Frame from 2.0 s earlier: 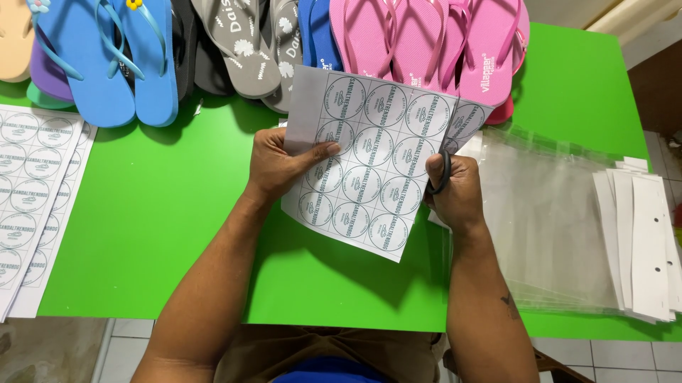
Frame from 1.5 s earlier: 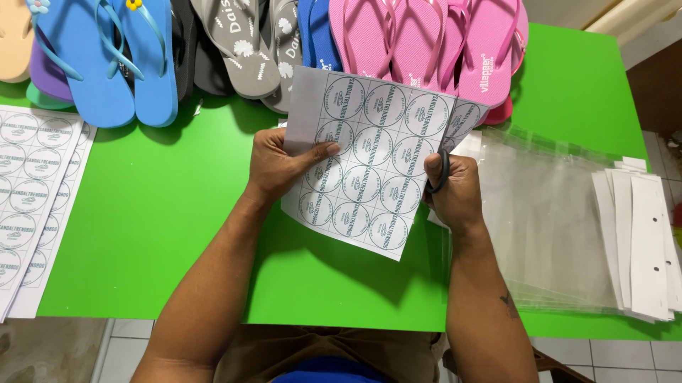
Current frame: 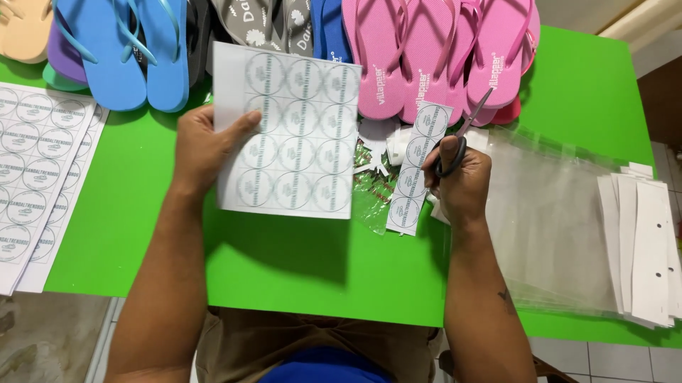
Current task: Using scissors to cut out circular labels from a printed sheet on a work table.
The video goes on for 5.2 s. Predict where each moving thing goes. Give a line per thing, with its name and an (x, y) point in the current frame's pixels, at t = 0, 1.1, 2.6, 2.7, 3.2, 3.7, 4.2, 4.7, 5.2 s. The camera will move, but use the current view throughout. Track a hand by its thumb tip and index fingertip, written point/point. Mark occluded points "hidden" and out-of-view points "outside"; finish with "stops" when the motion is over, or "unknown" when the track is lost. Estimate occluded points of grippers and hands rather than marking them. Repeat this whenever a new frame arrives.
black-handled scissors: (459, 138) (509, 136) (445, 153) (444, 154) (397, 159) (371, 175) stops
printed sheet of circular labels: (288, 133) (204, 158) stops
strip of circular labels: (418, 168) (418, 168) (351, 137) (348, 134) (316, 120) (313, 125) (318, 131) stops
left hand: (263, 115)/(250, 123) (390, 171)/(376, 174) (376, 145)/(369, 162) (384, 157)/(376, 169) (354, 129)/(355, 137) (351, 135)/(350, 136) (359, 135)/(358, 139) stops
right hand: (450, 133)/(424, 165) (506, 126)/(461, 143) (397, 155)/(413, 157) (399, 157)/(416, 159) (403, 170)/(368, 178) (360, 186)/(357, 208) stops

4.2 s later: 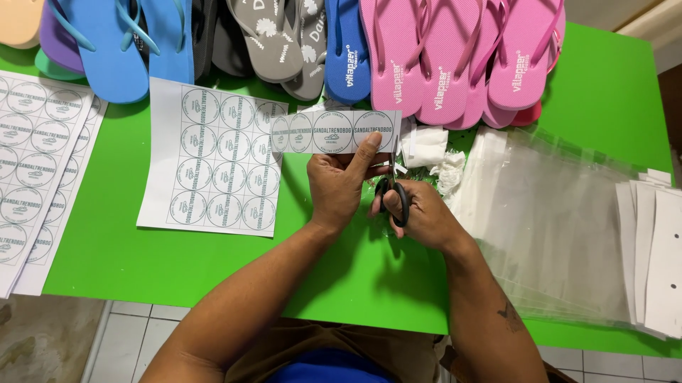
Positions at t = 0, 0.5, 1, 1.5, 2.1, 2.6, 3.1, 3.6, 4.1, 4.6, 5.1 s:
left hand: (379, 138)/(378, 142) (378, 140)/(377, 143) (379, 139)/(377, 141) (378, 137)/(376, 140) (376, 136)/(375, 138) (376, 137)/(375, 138) (376, 136)/(374, 138) (384, 140)/(378, 142) (385, 142)/(378, 144) (384, 141)/(378, 142) (390, 147)/(382, 145)

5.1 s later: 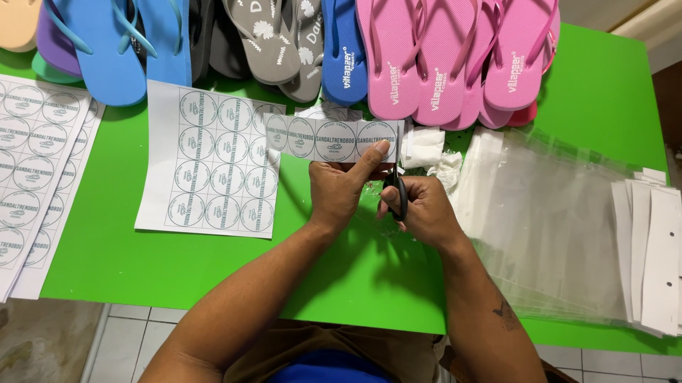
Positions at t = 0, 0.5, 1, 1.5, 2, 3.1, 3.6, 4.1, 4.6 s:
black-handled scissors: (395, 174) (395, 175) (395, 174) (399, 172) (400, 172) (458, 160) (489, 159) (488, 160) (388, 187)
strip of circular labels: (336, 140) (336, 141) (336, 140) (341, 141) (341, 143) (349, 146) (364, 134) (354, 132) (333, 122)
left hand: (387, 148)/(378, 146) (386, 148)/(379, 147) (385, 147)/(380, 147) (390, 150)/(383, 149) (392, 151)/(384, 152) (398, 162)/(387, 161) (390, 145)/(383, 150) (383, 137)/(380, 147) (359, 133)/(354, 129)
right hand: (377, 187)/(383, 214) (378, 186)/(383, 214) (377, 187)/(383, 215) (383, 184)/(386, 210) (383, 185)/(387, 211) (407, 164)/(433, 151) (435, 149)/(465, 139) (437, 146)/(455, 140) (383, 194)/(373, 222)

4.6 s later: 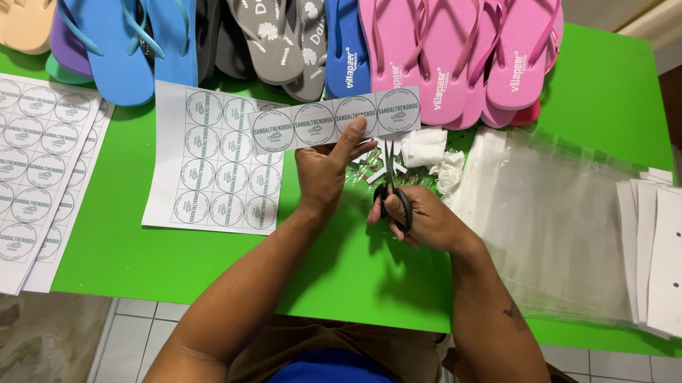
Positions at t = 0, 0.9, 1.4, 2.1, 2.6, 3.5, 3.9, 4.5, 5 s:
strip of circular labels: (336, 121) (353, 132) stops
left hand: (361, 131)/(357, 128) (381, 138)/(379, 140) stops
right hand: (384, 192)/(375, 219) (382, 186)/(389, 218) (381, 186)/(387, 219) (379, 187)/(384, 218) stops

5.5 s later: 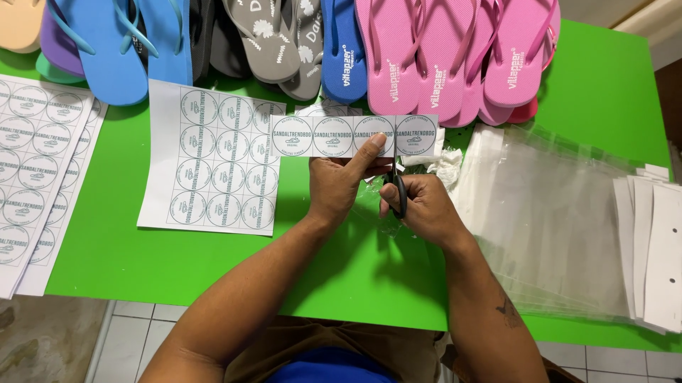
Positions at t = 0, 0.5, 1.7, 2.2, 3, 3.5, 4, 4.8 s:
strip of circular labels: (354, 136) (354, 135) (354, 145) (352, 145) (353, 147) (353, 146) (350, 147) (253, 99)
single circular label: hidden hidden hidden hidden hidden hidden (413, 146) (330, 103)
left hand: (384, 142)/(379, 144) (383, 140)/(379, 143) (385, 145)/(375, 140) (387, 142)/(376, 137) (379, 158)/(367, 149) (386, 149)/(372, 140) (386, 151)/(375, 141) (313, 101)/(296, 95)

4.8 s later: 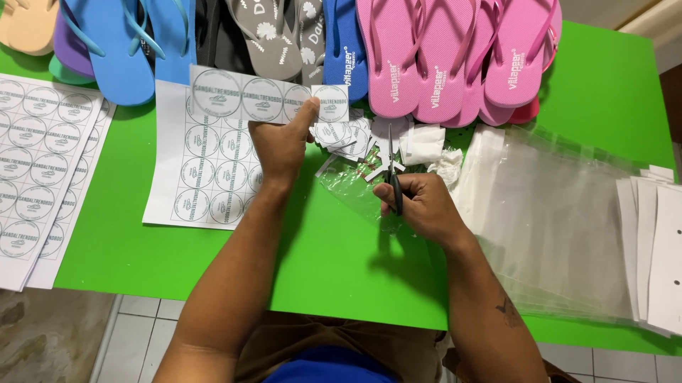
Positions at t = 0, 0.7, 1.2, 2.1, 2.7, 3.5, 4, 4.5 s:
black-handled scissors: (392, 172) (426, 158) (437, 152) (466, 149) (428, 159) (391, 179) stops
strip of circular labels: (256, 99) (301, 112) (357, 131) (378, 128) (344, 105) (368, 128) stops
single circular label: (331, 103) (355, 143) hidden hidden hidden hidden hidden hidden
left hand: (314, 101)/(297, 95) (365, 114)/(345, 136) (400, 153)/(382, 166) (385, 137)/(376, 149) (356, 112)/(352, 121) (385, 132)/(379, 136) stops
right hand: (373, 184)/(381, 212) (392, 168)/(397, 173) (401, 158)/(430, 146) (429, 144)/(459, 135) (425, 159)/(393, 170) (382, 183)/(378, 214) stops

